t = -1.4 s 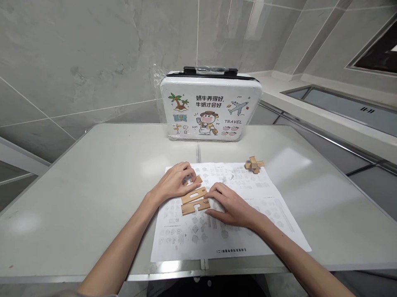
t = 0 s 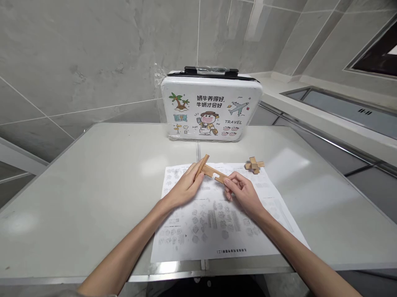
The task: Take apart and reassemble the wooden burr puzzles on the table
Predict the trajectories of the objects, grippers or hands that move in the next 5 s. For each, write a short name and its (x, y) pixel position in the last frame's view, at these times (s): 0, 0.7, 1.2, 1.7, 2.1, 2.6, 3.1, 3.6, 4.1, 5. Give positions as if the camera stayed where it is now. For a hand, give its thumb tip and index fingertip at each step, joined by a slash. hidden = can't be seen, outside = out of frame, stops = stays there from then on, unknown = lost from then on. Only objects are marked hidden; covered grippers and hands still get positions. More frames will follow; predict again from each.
flat notched wooden puzzle piece: (215, 174) (212, 182) (210, 181) (212, 178) (213, 178) (213, 178) (222, 172) (218, 175) (194, 156) (194, 177)
flat wooden puzzle piece with a central slot: hidden (205, 169) (215, 178) (213, 175) (211, 172) (214, 174) (220, 171) (212, 173) (189, 158) (192, 166)
flat notched wooden puzzle piece: (188, 182) (188, 182) (188, 182) (188, 182) (188, 182) (188, 182) (188, 182) (188, 182) (188, 182) (209, 161)
right hand: (224, 178)/(229, 187) (218, 188)/(221, 196) (217, 187)/(220, 195) (217, 184)/(221, 192) (218, 185)/(222, 192) (218, 185)/(221, 193) (229, 176)/(235, 188) (231, 176)/(232, 193) (207, 186)/(206, 183) (215, 164)/(213, 168)

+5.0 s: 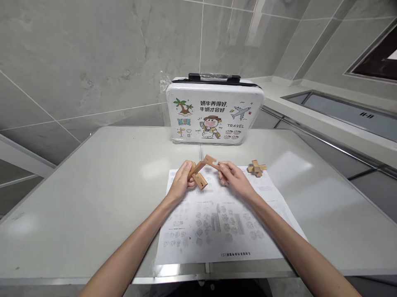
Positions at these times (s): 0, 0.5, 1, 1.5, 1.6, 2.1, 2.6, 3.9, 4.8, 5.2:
flat notched wooden puzzle piece: (198, 179) (205, 186) (204, 189) (205, 191) (205, 191) (207, 196) (207, 199) (236, 156) (242, 159) (243, 158)
flat wooden puzzle piece with a central slot: (197, 169) (203, 175) (203, 179) (203, 182) (204, 183) (208, 182) (209, 186) (236, 156) (242, 160) (243, 160)
flat notched wooden puzzle piece: (213, 163) (213, 172) (213, 175) (209, 178) (208, 180) (206, 186) (206, 191) (237, 156) (242, 160) (243, 160)
left hand: (194, 161)/(192, 172) (202, 167)/(202, 177) (205, 169)/(204, 180) (206, 171)/(203, 182) (206, 172)/(202, 182) (207, 172)/(211, 177) (209, 177)/(206, 188) (195, 162)/(196, 166) (197, 164)/(199, 167) (198, 164)/(199, 167)
right hand: (219, 167)/(216, 170) (219, 174)/(211, 171) (217, 175)/(210, 174) (216, 178)/(212, 179) (214, 181)/(210, 181) (210, 186)/(209, 185) (212, 192)/(212, 190) (233, 160)/(236, 162) (239, 160)/(241, 159) (239, 158)/(241, 161)

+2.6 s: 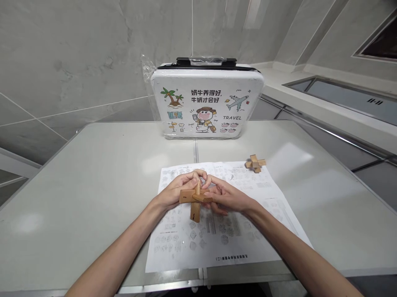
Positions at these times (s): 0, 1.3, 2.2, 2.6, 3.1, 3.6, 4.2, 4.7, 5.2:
flat notched wooden puzzle piece: (196, 206) (231, 153) (238, 156) stops
flat wooden puzzle piece with a central slot: (198, 190) (231, 153) (238, 156) stops
flat notched wooden puzzle piece: (195, 196) (232, 153) (238, 156) stops
left hand: (200, 180)/(197, 190) (186, 161)/(187, 165) (188, 163)/(191, 166) (189, 164)/(191, 167) stops
right hand: (203, 195)/(204, 192) (228, 157)/(232, 159) (235, 156)/(237, 155) (235, 154)/(237, 157) (216, 167)/(218, 172) stops

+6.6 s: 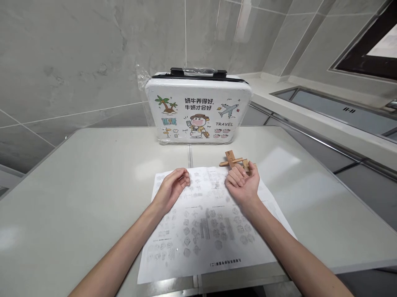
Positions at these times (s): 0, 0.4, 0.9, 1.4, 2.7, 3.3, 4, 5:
small light wooden burr puzzle: (247, 167) (248, 167) (256, 159) (204, 187) (196, 180) (195, 180) (195, 174) (185, 176)
left hand: (185, 171)/(187, 174) (185, 171)/(187, 174) (186, 172)/(187, 176) (203, 197)/(211, 187) (206, 193)/(197, 174) (206, 194)/(196, 177) (193, 187)/(184, 171) (177, 175)/(175, 178)
right hand: (247, 162)/(246, 176) (249, 160)/(250, 175) (249, 155)/(247, 173) (197, 198)/(207, 208) (201, 185)/(202, 183) (202, 184)/(201, 179) (204, 179)/(203, 175) (206, 184)/(208, 183)

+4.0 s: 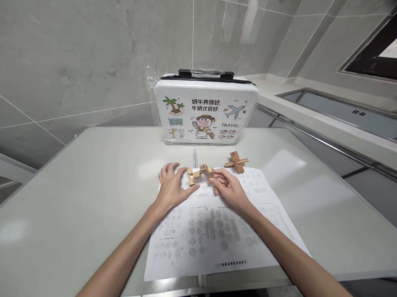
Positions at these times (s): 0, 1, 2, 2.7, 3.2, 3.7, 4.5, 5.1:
small light wooden burr puzzle: (201, 173) (191, 176) (196, 184) (180, 175) (180, 175) (183, 176) (175, 173) (175, 173)
flat notched wooden puzzle piece: (237, 163) (237, 163) (237, 163) (237, 163) (238, 161) (236, 160) (204, 174) (204, 174)
flat wooden puzzle piece with a central slot: (236, 163) (236, 163) (236, 163) (236, 163) (238, 162) (237, 160) (203, 176) (201, 179)
flat notched wooden puzzle piece: (238, 163) (238, 163) (238, 163) (238, 163) (238, 162) (236, 161) (204, 176) (203, 178)
left hand: (198, 186)/(189, 170) (182, 174)/(180, 177) (205, 191)/(203, 175) (186, 178)/(183, 163) (187, 178)/(182, 163) (195, 180)/(192, 166) (199, 182)/(197, 185) (200, 183)/(196, 189)
right hand: (210, 179)/(209, 175) (211, 183)/(213, 183) (205, 187)/(201, 184) (209, 182)/(206, 184) (230, 160)/(225, 168) (231, 161)/(233, 168) (208, 183)/(216, 196) (207, 181)/(210, 192)

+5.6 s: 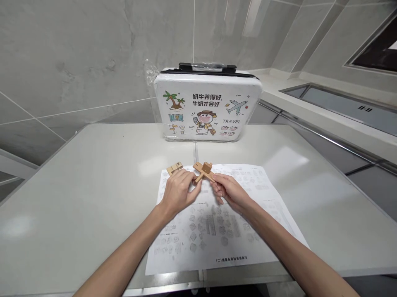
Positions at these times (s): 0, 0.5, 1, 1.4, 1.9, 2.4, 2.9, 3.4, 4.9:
flat notched wooden puzzle piece: (205, 169) (206, 169) (202, 178) (201, 175) (205, 174) (205, 174) (206, 174) (206, 174) (168, 201)
flat wooden puzzle piece with a central slot: (200, 177) (199, 176) (203, 180) (201, 177) (206, 177) (210, 175) (218, 173) (223, 174) (198, 212)
flat notched wooden puzzle piece: (205, 172) (219, 158) (226, 157) (230, 172) (225, 174) (226, 173) (228, 165) (234, 163) (196, 208)
left hand: (200, 179)/(196, 186) (199, 178)/(194, 185) (196, 168)/(195, 179) (194, 166)/(193, 177) (200, 168)/(200, 177) (201, 171)/(202, 178) (203, 172)/(202, 179) (203, 172)/(201, 179) (165, 198)/(160, 212)
right hand: (209, 175)/(212, 186) (224, 164)/(220, 173) (222, 166)/(218, 170) (219, 167)/(220, 183) (218, 169)/(206, 159) (218, 169)/(205, 165) (220, 169)/(215, 174) (224, 167)/(217, 171) (191, 204)/(197, 212)

